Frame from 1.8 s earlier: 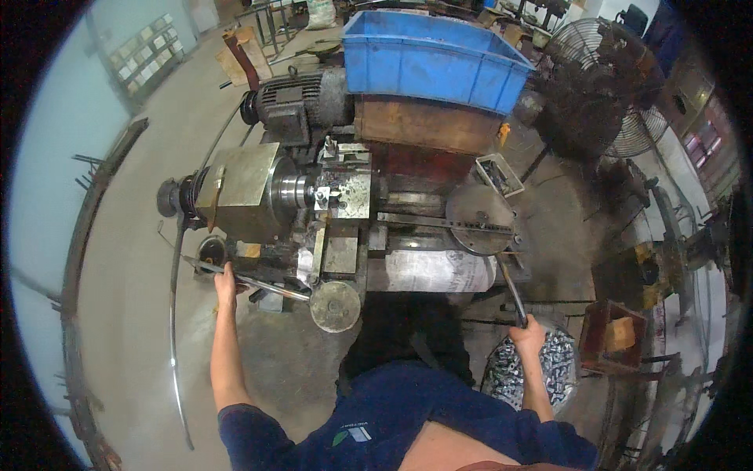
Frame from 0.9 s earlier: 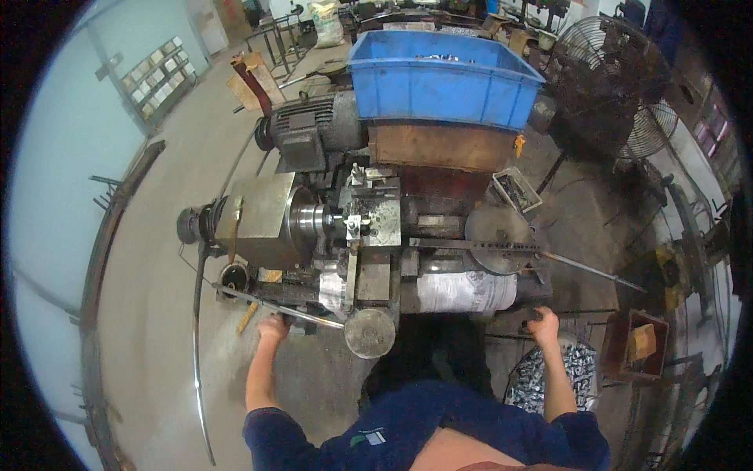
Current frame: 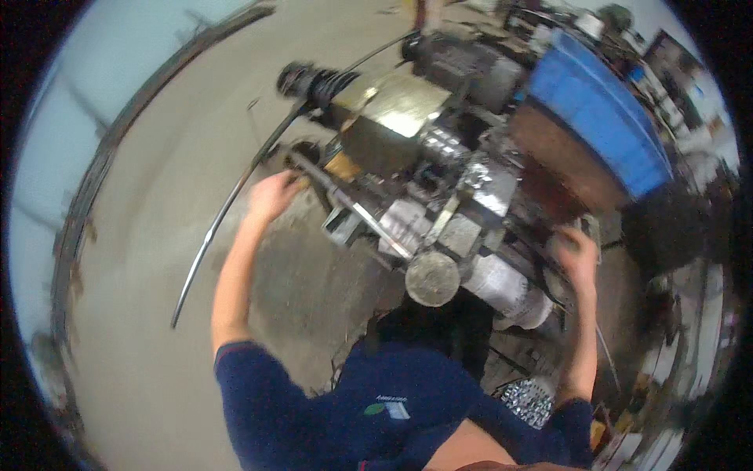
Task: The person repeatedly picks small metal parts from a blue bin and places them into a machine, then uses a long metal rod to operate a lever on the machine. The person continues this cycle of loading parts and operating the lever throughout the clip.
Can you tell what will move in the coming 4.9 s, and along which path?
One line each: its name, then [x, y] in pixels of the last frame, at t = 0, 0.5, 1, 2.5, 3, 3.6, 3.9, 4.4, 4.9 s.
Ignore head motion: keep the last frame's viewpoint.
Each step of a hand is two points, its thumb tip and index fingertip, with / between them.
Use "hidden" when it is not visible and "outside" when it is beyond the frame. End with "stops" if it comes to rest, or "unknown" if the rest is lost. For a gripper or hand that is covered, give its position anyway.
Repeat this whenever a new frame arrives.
long curved metal clamp lever: [235, 192] [253, 175] [277, 161] [292, 124] [278, 160] [277, 164] [278, 171] [275, 171] [247, 157]
small shiny metal part: [464, 158] [448, 153] [496, 134] hidden hidden hidden hidden hidden hidden
small shiny metal part: hidden hidden hidden hidden [545, 385] [509, 205] [454, 155] [448, 150] [464, 154]
left hand: [292, 188]/[287, 179] [224, 223]/[222, 240] [262, 223]/[258, 224] [258, 198]/[256, 201] [267, 206]/[266, 208] [269, 216]/[258, 210] [260, 249]/[246, 236] [254, 250]/[243, 245] [198, 214]/[196, 214]
right hand: [561, 246]/[559, 229] [447, 170]/[450, 160] [495, 159]/[497, 149] [532, 391]/[540, 391] [541, 387]/[545, 389] [517, 238]/[509, 220] [454, 174]/[458, 165] [449, 154]/[453, 152] [467, 153]/[470, 151]

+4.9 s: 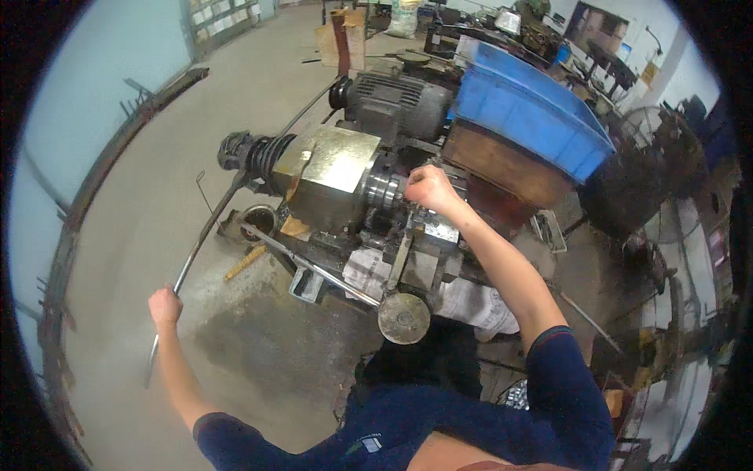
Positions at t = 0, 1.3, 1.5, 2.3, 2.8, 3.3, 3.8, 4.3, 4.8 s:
steel carriage lever on large disc: [591, 321] [591, 321] [588, 317] [545, 365] [544, 359] [590, 318] stops
small shiny metal part: [408, 192] [392, 197] stops
left hand: [170, 296]/[168, 296] [282, 283]/[275, 272] [276, 280]/[270, 270] [270, 237]/[274, 253] [270, 238]/[273, 258] [267, 248]/[272, 258] [306, 286]/[293, 284] [289, 292]/[279, 286] [191, 297]/[181, 297]
right hand: [410, 191]/[413, 187] [577, 335]/[578, 330] [581, 327]/[590, 315] [540, 377]/[545, 376] [539, 376]/[548, 374] [559, 323]/[578, 307] [523, 356]/[529, 345] [533, 293]/[535, 280] [406, 214]/[406, 205]

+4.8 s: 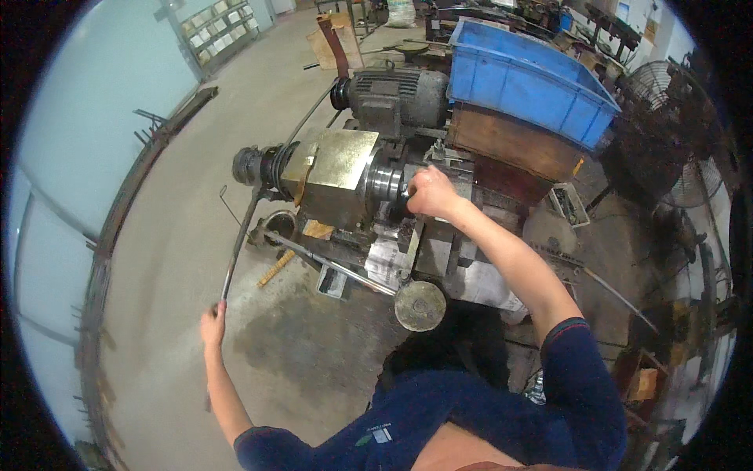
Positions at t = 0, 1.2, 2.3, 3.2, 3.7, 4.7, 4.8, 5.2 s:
long curved metal clamp lever: [239, 244] [258, 241] [246, 218] [256, 235] [264, 241] [231, 246] stops
small shiny metal part: [408, 188] [496, 104] hidden hidden hidden hidden hidden hidden
small shiny metal part: hidden hidden [584, 375] [589, 369] [445, 215] [412, 181] [413, 181] [410, 189]
left hand: [228, 297]/[220, 298] [267, 298]/[265, 294] [234, 277]/[250, 278] [263, 278]/[261, 281] [269, 304]/[254, 291] [203, 307]/[201, 307] [200, 304]/[199, 303] [264, 281]/[257, 275]
right hand: [421, 203]/[422, 194] [499, 124]/[506, 120] [579, 379]/[583, 381] [582, 371]/[584, 371] [454, 230]/[444, 209] [408, 190]/[411, 183] [409, 190]/[412, 184] [499, 236]/[499, 225]

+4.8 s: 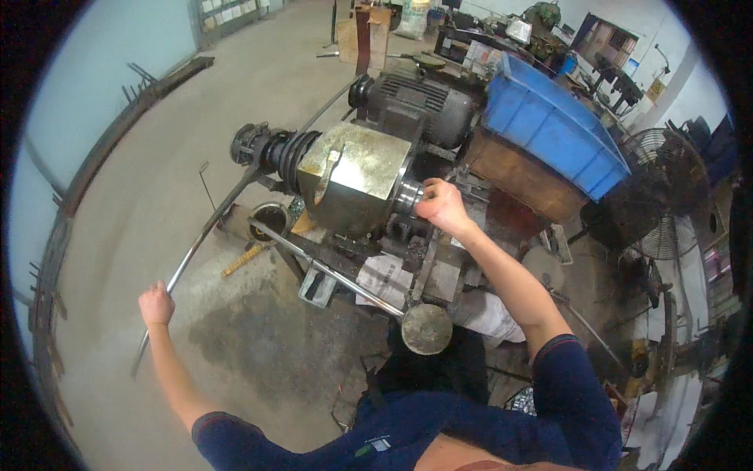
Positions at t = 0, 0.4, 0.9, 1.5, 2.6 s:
steel carriage lever on large disc: [593, 333] [593, 333] [592, 333] [554, 371] [593, 328]
left hand: [162, 296]/[161, 295] [238, 280]/[230, 271] [290, 281]/[285, 270] [293, 237]/[293, 249] [285, 246]/[288, 253]
right hand: [422, 207]/[424, 201] [507, 267]/[507, 257] [580, 334]/[588, 320] [552, 384]/[558, 382] [569, 329]/[587, 315]

